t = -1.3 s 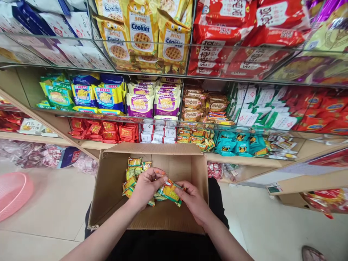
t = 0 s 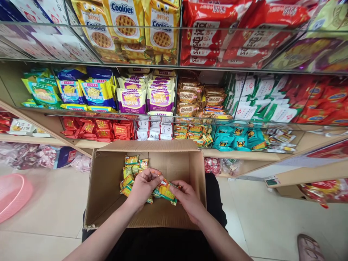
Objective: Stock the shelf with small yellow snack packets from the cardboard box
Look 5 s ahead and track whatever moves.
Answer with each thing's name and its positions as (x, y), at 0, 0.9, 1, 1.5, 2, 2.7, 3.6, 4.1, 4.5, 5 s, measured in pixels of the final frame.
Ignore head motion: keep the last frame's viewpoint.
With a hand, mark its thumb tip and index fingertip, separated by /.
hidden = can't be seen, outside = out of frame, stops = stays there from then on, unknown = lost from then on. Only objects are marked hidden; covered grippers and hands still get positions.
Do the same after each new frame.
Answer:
stack of small yellow snack packets: (166, 191) (168, 191) (167, 190) (167, 190) (179, 183) (196, 134) (181, 134) stops
left hand: (165, 177)/(160, 176) (169, 190)/(168, 181) (169, 188)/(166, 180) (166, 188)/(164, 183) (173, 176)/(172, 169) (153, 145)/(149, 151) (150, 144)/(148, 150) (150, 144)/(148, 151) (150, 145)/(148, 151) (151, 147)/(148, 153)
right hand: (170, 186)/(168, 187) (170, 190)/(169, 187) (169, 190)/(170, 186) (168, 192)/(169, 187) (191, 175)/(183, 174) (199, 134)/(200, 130) (186, 135)/(185, 136) (184, 136)/(183, 136) (196, 136)/(197, 136) (177, 186)/(175, 184)

